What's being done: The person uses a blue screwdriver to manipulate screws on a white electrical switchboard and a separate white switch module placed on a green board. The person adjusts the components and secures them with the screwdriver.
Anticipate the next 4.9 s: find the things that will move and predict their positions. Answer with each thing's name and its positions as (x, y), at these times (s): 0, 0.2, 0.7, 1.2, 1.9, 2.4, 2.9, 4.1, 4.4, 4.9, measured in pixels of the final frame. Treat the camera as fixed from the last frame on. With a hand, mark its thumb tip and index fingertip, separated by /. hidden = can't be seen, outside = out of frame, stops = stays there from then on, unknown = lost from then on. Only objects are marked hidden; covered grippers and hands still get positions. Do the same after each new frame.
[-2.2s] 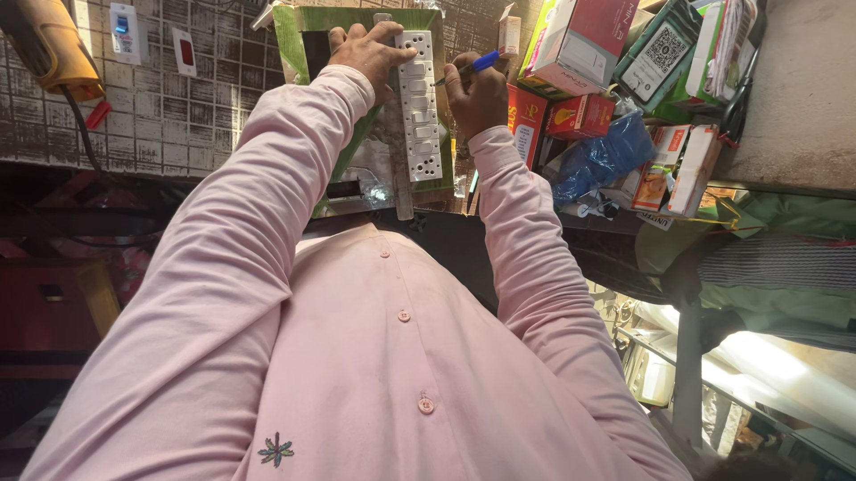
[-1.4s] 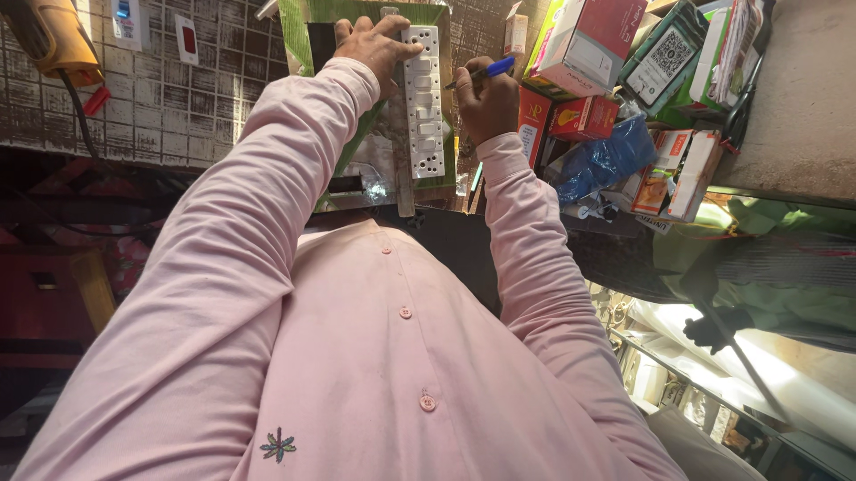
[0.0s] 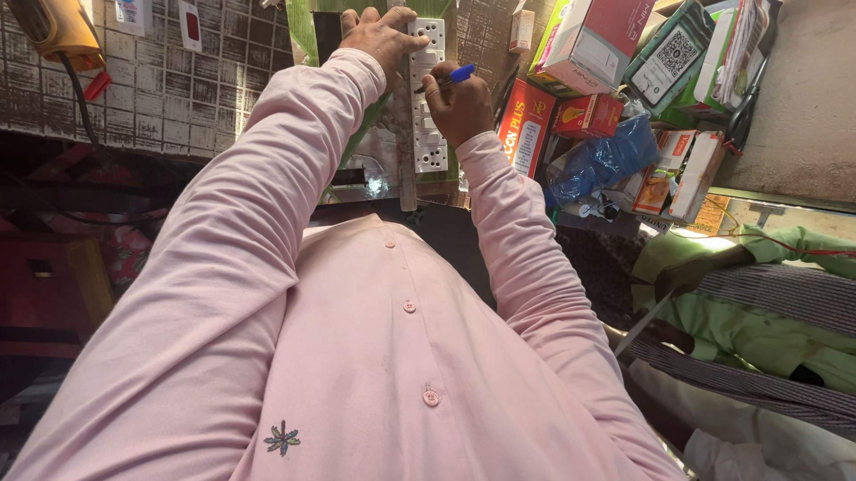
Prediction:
blue-capped pen-like screwdriver: (448, 79) (446, 80) (462, 79) (439, 87) (479, 85) (461, 96) (476, 111) (435, 115) (429, 118) (440, 126)
left hand: (392, 90)/(426, 41) (391, 86)/(427, 40) (393, 81)/(427, 31) (391, 77)/(424, 23) (390, 76)/(419, 22) (388, 84)/(417, 31) (387, 88)/(414, 34) (380, 84)/(411, 36) stops
right hand: (426, 77)/(432, 76) (423, 77)/(431, 75) (436, 75)/(440, 76) (417, 85)/(424, 85) (457, 79)/(461, 82) (441, 91)/(446, 92) (454, 105)/(458, 106) (411, 113)/(417, 112) (408, 115)/(413, 112) (416, 123)/(421, 124)

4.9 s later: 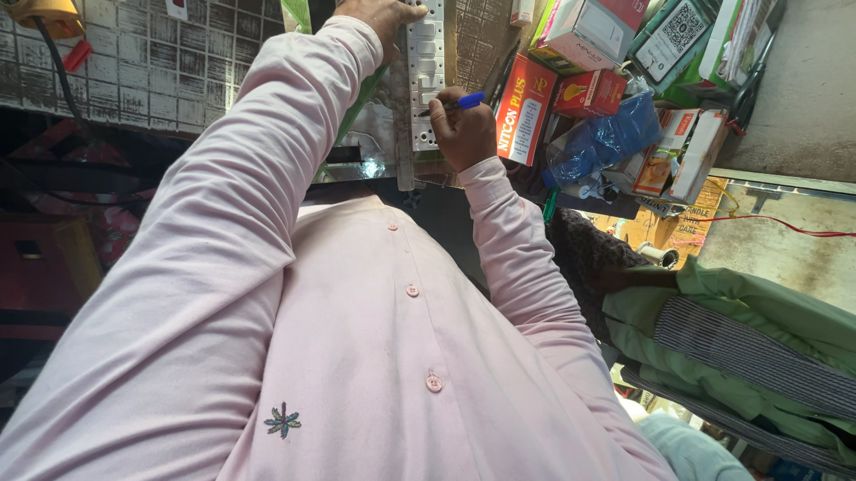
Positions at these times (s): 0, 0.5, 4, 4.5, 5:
blue-capped pen-like screwdriver: (455, 106) (441, 106) (457, 137) (426, 172) (435, 152)
green board: (381, 87) (381, 87) (364, 75) (355, 80) (353, 67)
long white switch and socket panel: (427, 69) (427, 69) (419, 66) (398, 102) (399, 97)
steel ruler: (401, 88) (401, 88) (393, 80) (360, 88) (359, 79)
left hand: (391, 55)/(428, 3) (386, 52)/(425, 1) (354, 29)/outside (277, 76)/(248, 44) unknown
right hand: (431, 102)/(436, 103) (418, 104)/(424, 103) (453, 114)/(454, 105) (412, 163)/(423, 154) (418, 149)/(434, 137)

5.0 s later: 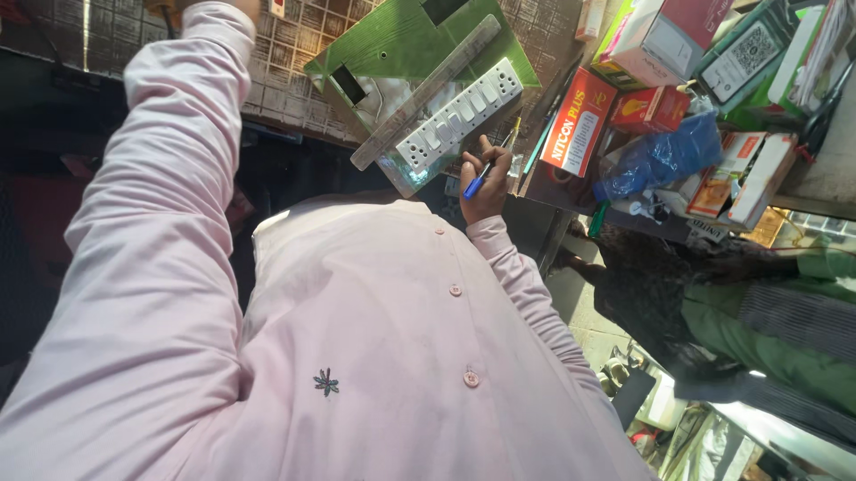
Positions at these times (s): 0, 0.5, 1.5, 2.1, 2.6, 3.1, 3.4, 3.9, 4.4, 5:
blue-capped pen-like screwdriver: (486, 170) (434, 143) (395, 95) (410, 100) (415, 95) (413, 100) (412, 100) (413, 100) (437, 97) (414, 96)
white circuit breaker with blue lever: hidden (344, 87) (365, 82) (368, 89) (368, 87) (369, 86) (370, 85) (371, 89) (378, 88) (380, 85)
right hand: (468, 165)/(486, 155) (423, 126)/(435, 112) (372, 105)/(386, 83) (393, 99)/(402, 88) (398, 95)/(408, 84) (391, 101)/(406, 88) (390, 101)/(404, 89) (393, 96)/(406, 86) (411, 90)/(418, 91) (392, 93)/(399, 92)

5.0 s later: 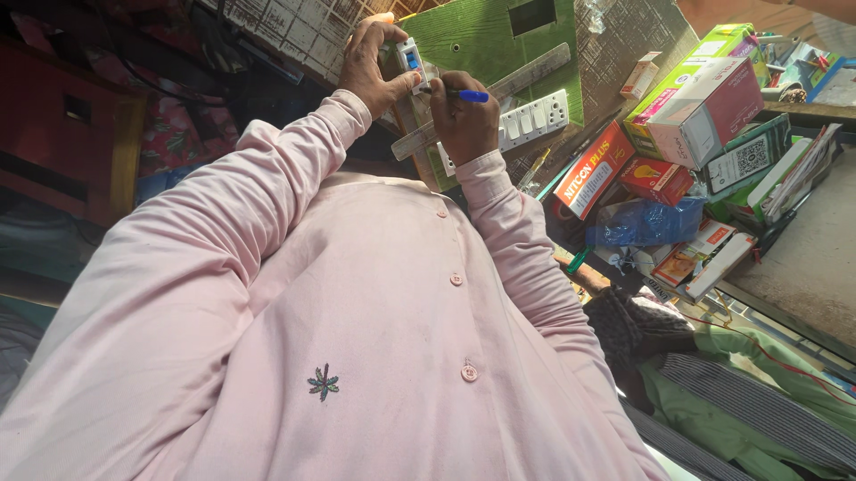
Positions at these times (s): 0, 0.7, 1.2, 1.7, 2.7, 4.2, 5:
blue-capped pen-like screwdriver: (453, 94) (454, 42) (432, 31) (430, 33) (504, 165) (480, 104) (526, 104)
green board: (488, 77) (488, 77) (488, 77) (488, 77) (468, 93) (545, 112) (545, 112)
long white switch and socket panel: (511, 130) (511, 130) (511, 130) (511, 130) (441, 141) (442, 156) (442, 156)
steel ruler: (498, 91) (498, 91) (498, 91) (498, 91) (445, 103) (500, 126) (500, 126)
white circuit breaker with blue lever: (412, 63) (412, 63) (403, 59) (402, 59) (399, 29) hidden (396, 25)
white module with red indicator: hidden hidden hidden hidden outside (490, 66) (492, 67)
small white switch module: hidden hidden hidden hidden outside hidden (516, 75)
left hand: (416, 79)/(400, 36) (417, 77)/(402, 35) (417, 77)/(400, 34) (414, 77)/(396, 34) (364, 14)/(393, 17) outside (489, 54)/(496, 47)
right hand: (433, 82)/(440, 83) (432, 32)/(439, 37) (412, 21)/(420, 30) (416, 18)/(423, 26) (495, 152)/(511, 147) (481, 86)/(494, 69) (510, 72)/(531, 67)

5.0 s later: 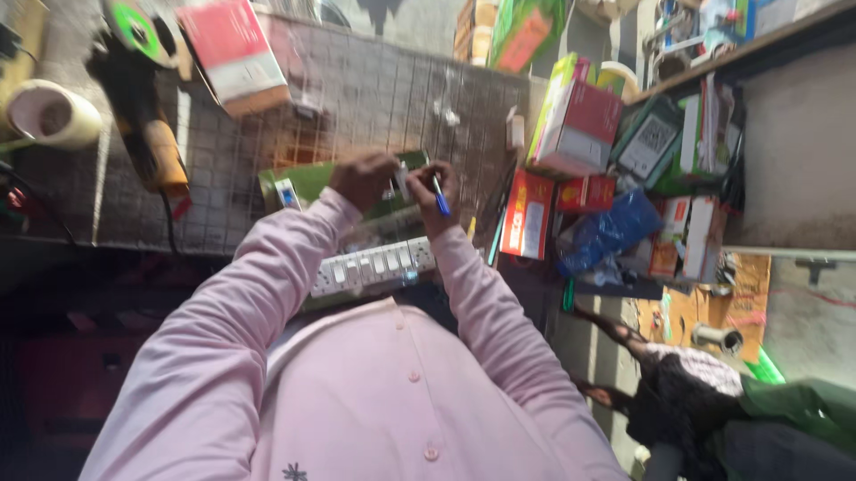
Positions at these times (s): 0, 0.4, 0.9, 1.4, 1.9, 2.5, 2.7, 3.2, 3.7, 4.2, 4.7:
blue-capped pen-like screwdriver: (437, 191) (417, 187) (447, 192) (480, 235) (509, 232) (462, 157) (457, 164) (418, 168) (419, 170) (426, 172) (450, 209)
white fuse holder module: (306, 106) (306, 106) (383, 160) (465, 218) (484, 211) (445, 163) (441, 170) (427, 170) (415, 171) stops
left hand: (389, 173)/(391, 166) (390, 206)/(384, 165) (314, 114)/(318, 96) (443, 221)/(469, 192) (433, 206)/(440, 205) (418, 174)/(424, 164) (417, 179)/(419, 163) (405, 197)/(403, 159) (404, 197)/(403, 159) (402, 196)/(402, 157) (317, 191)/(262, 166)
right hand: (410, 177)/(425, 165) (403, 181)/(413, 172) (431, 183)/(439, 179) (458, 224)/(471, 213) (480, 223)/(502, 205) (447, 171)/(457, 144) (440, 175)/(451, 147) (405, 190)/(410, 156) (406, 176)/(412, 151) (405, 179)/(419, 156) (436, 198)/(450, 193)

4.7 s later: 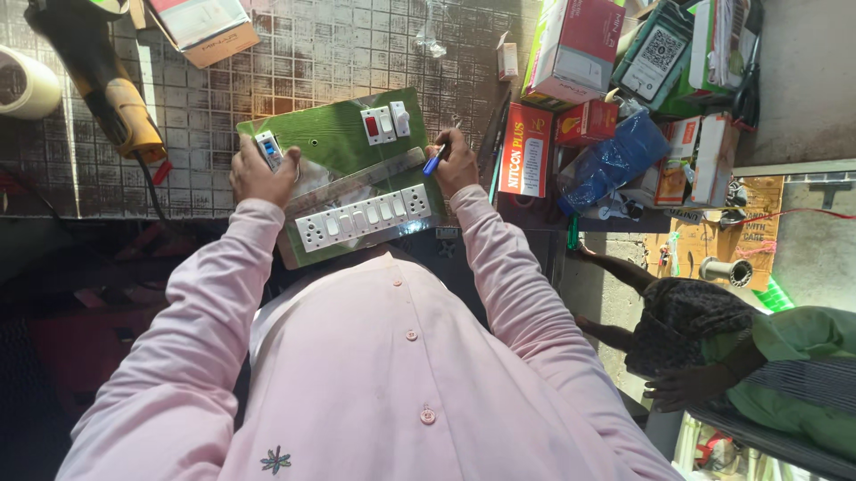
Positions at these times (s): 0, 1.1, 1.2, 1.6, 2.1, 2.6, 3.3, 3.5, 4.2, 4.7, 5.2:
blue-capped pen-like screwdriver: (440, 152) (450, 185) (445, 190) (433, 194) (438, 199) (439, 200) (443, 202) (441, 206) (449, 193) (453, 201) (452, 200)
green board: (342, 174) (348, 125) (352, 124) (352, 124) (352, 124) (352, 124) (352, 124) (357, 131) (350, 145) stops
long white switch and socket panel: (362, 218) (308, 148) (307, 139) (307, 139) (307, 139) (307, 139) (307, 139) (315, 137) (309, 153) stops
steel ruler: (345, 186) (338, 113) (357, 120) (357, 120) (357, 120) (357, 120) (357, 120) (369, 130) (342, 132) (337, 139) (337, 139)
white circuit breaker with blue lever: (270, 150) (363, 66) (368, 72) (368, 72) (368, 72) hidden hidden hidden hidden hidden hidden
white module with red indicator: (372, 127) (411, 159) (408, 161) (407, 163) (411, 167) (414, 168) (416, 169) (417, 173) (424, 166) stops
small white switch module: (385, 123) (411, 170) (409, 171) (405, 174) (408, 178) (409, 181) (412, 181) (412, 186) (420, 178) stops
white fuse holder module: (400, 119) (418, 182) (415, 185) (411, 188) (415, 192) (415, 195) (417, 196) (416, 201) (426, 192) stops
left hand: (299, 146)/(237, 126) (406, 177)/(408, 147) (403, 180)/(408, 147) (393, 188)/(407, 149) (393, 192)/(412, 155) (392, 194)/(415, 157) (395, 195)/(416, 158) (394, 199)/(418, 163) (407, 195)/(421, 153) (406, 201)/(423, 161) (407, 202)/(422, 160)
right hand: (424, 142)/(438, 134) (427, 188)/(445, 171) (423, 192)/(443, 176) (414, 195)/(430, 183) (413, 197)/(436, 185) (410, 203)/(436, 188) (421, 205)/(440, 194) (417, 209)/(438, 198) (430, 201)/(447, 187) (427, 209)/(449, 197) (427, 208)/(448, 195)

